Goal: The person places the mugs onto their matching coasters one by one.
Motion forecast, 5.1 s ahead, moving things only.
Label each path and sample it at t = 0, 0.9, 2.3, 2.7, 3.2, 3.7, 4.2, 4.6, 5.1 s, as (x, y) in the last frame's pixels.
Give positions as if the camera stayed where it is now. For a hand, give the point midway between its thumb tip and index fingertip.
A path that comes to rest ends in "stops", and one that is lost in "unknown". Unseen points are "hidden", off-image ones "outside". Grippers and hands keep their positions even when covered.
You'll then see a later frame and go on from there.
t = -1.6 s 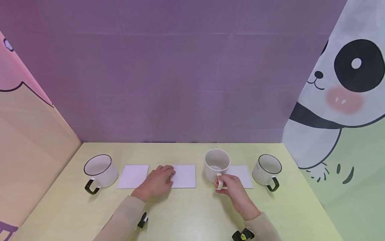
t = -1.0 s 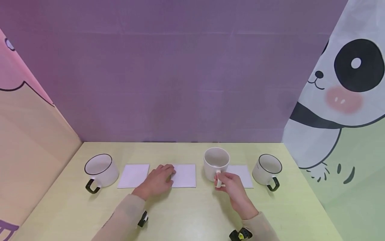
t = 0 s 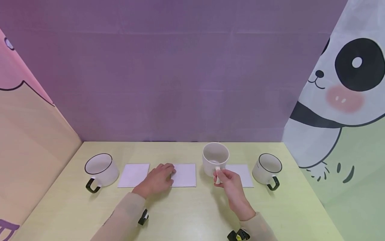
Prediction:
plain white mug: (215, 160) (209, 159) (200, 158) (198, 158) (195, 159) (193, 160) (191, 160) (190, 161) (187, 162)
right hand: (209, 171) (203, 170) (193, 169) (191, 169) (188, 169) (187, 169) (184, 169) (182, 170) (180, 170)

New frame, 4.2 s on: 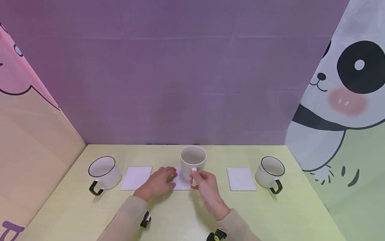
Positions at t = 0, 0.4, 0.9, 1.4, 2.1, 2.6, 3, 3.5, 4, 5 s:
plain white mug: (193, 163) (192, 163) (189, 164) (188, 164) (186, 166) stops
right hand: (186, 172) (184, 172) (182, 173) (180, 173) (178, 178) (177, 180) (177, 180) (181, 184) (189, 185) (205, 184)

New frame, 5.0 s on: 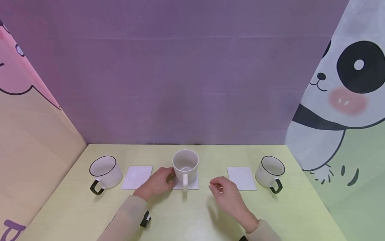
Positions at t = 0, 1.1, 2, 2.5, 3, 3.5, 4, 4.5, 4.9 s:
right hand: (205, 183) (218, 181) (229, 176) (237, 173) (244, 171) (253, 170) (260, 169) (267, 168) (274, 169)

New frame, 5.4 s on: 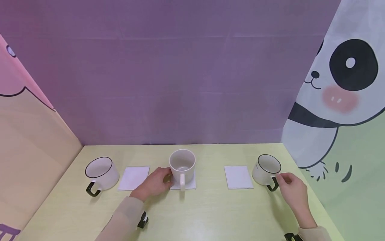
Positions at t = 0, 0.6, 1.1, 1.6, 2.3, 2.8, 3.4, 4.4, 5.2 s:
left hand: (170, 177) (169, 178) (170, 177) (169, 177) (168, 174) (164, 171) (162, 159) (176, 162) (190, 164)
right hand: (270, 173) (267, 177) (264, 178) stops

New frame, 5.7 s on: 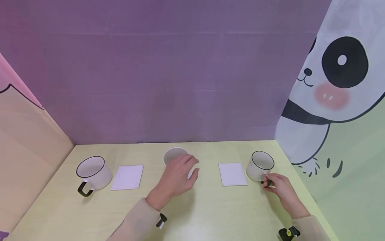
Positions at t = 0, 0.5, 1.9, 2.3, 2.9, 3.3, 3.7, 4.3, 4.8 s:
left hand: (193, 166) (201, 169) (211, 169) (214, 169) (215, 171) (216, 173) (217, 176) stops

